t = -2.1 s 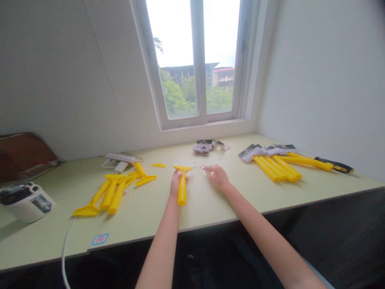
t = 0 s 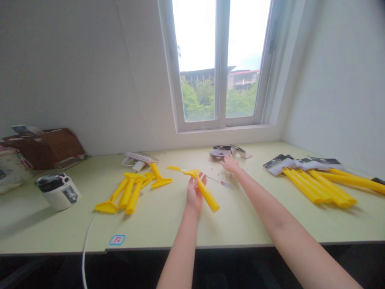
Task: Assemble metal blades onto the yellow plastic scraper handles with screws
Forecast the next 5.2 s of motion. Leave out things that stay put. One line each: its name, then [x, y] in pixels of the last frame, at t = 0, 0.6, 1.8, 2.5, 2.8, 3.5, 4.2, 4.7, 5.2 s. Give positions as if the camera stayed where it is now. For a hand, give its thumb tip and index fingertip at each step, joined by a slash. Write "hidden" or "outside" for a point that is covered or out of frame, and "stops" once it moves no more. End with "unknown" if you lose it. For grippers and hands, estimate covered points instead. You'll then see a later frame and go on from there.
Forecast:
yellow scraper with blade: [204, 191] [195, 182] [205, 182] [218, 188] [230, 192] [231, 187] [236, 195] [247, 203] [300, 191]
black and white cardboard sleeve: [220, 154] [217, 171] [223, 185] [219, 186] [220, 182] [210, 180] [211, 184] [217, 182] [269, 169]
left hand: [197, 177]/[198, 173] [185, 176]/[188, 171] [196, 175]/[198, 174] [211, 181]/[211, 177] [219, 187]/[219, 177] [197, 177]/[202, 173] [208, 184]/[205, 177] [204, 178]/[206, 173] [201, 179]/[206, 177]
right hand: [221, 162]/[222, 160] [229, 174]/[224, 165] [231, 176]/[225, 176] [227, 180]/[226, 184] [228, 175]/[227, 179] [238, 195]/[223, 173] [250, 206]/[229, 189] [224, 190]/[216, 176] [275, 173]/[270, 167]

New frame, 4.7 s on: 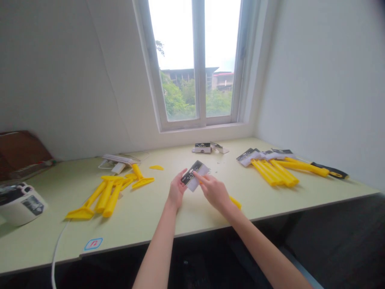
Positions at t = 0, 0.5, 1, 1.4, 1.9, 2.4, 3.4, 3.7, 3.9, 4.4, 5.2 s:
yellow scraper with blade: [218, 191] [263, 177] [263, 177] [258, 174] stops
black and white cardboard sleeve: [195, 176] [241, 162] [241, 159] stops
yellow scraper handle: [139, 174] [139, 174] [139, 174] [139, 174] [139, 174] [136, 169] [173, 164] [181, 163] [174, 176] [182, 173] [179, 174]
bunch of yellow scraper handles: [105, 197] [105, 197] [105, 197] [105, 197] [105, 197] [105, 197] [105, 197] [105, 197] [105, 197] [105, 197] [124, 185]
left hand: [183, 174]/[186, 169] [182, 175]/[186, 172] [180, 178]/[181, 174] [183, 179]/[183, 176] [180, 176]/[182, 174] [151, 173]/[149, 168] [170, 168]/[176, 170] [171, 165]/[171, 163] [169, 164]/[174, 166] [146, 178]/[138, 178] [134, 185]/[128, 178]
right hand: [201, 183]/[194, 171] [245, 164]/[243, 160] [245, 164]/[245, 155] [220, 165]/[218, 162] [210, 155]/[207, 154] [205, 154]/[203, 152] [181, 173]/[180, 171] [180, 170]/[182, 173] [173, 182]/[174, 181] [180, 179]/[182, 178] [178, 181]/[178, 180]

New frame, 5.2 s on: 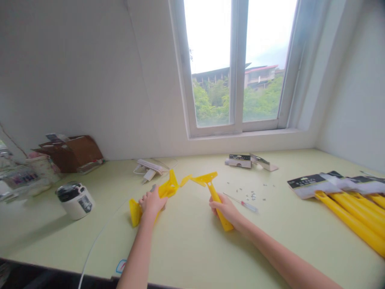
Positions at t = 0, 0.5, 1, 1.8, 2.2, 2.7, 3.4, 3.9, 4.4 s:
yellow scraper handle: [217, 200] [217, 200] [217, 200] [224, 200] [230, 201] [239, 212] [238, 239] [235, 235] [234, 244]
bunch of yellow scraper handles: [155, 197] [177, 192] [174, 195] stops
metal scraper blade: hidden [148, 195] [149, 191] [151, 184] [162, 171] [219, 194] [236, 209] [250, 203] [254, 201]
left hand: [164, 197]/[157, 187] [183, 180]/[174, 181] [154, 193]/[152, 194] [158, 181]/[154, 183] [164, 173]/[164, 173] [215, 186]/[222, 186] [233, 201]/[239, 202] [230, 200]/[219, 185] [241, 209]/[240, 202]
right hand: [212, 205]/[213, 203] [212, 204]/[213, 202] [213, 205]/[212, 202] [218, 205]/[219, 201] [223, 202]/[223, 201] [229, 204]/[227, 209] [235, 204]/[237, 209] [255, 196]/[255, 200] [251, 197]/[245, 187]

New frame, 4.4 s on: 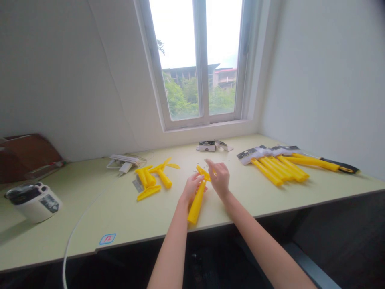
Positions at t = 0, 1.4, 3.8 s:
metal scraper blade: [210, 166] [198, 172] [190, 173]
left hand: [204, 176]/[205, 173] [200, 173]/[200, 172] [190, 171]/[192, 175]
right hand: [210, 166]/[206, 161] [202, 174]/[199, 172] unknown

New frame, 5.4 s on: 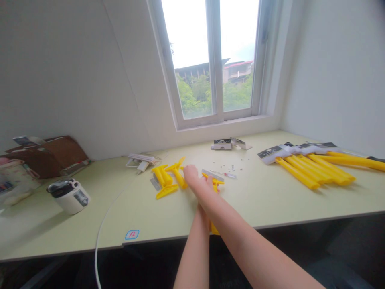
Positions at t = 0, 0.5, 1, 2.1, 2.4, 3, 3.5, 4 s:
yellow plastic clamp plate: hidden hidden [207, 163] [211, 169] [211, 170] [209, 172] stops
metal scraper blade: [212, 176] [213, 176] hidden [207, 174] [206, 174] [205, 173] hidden hidden

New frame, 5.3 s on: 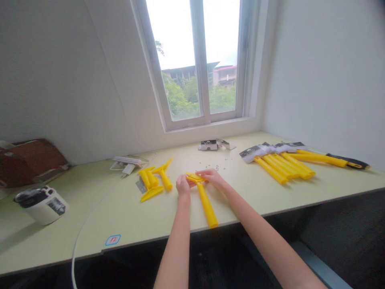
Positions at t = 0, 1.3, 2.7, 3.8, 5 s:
yellow scraper handle: [206, 201] [204, 202] [196, 204] [195, 201] [195, 200]
left hand: [187, 176]/[189, 175] [187, 174]/[189, 175] [197, 174]/[197, 174] [192, 173]/[190, 173] [190, 173]/[189, 174]
right hand: [201, 177]/[196, 174] [200, 178]/[195, 176] [201, 172]/[198, 174] [204, 172]/[201, 173] [205, 173]/[206, 176]

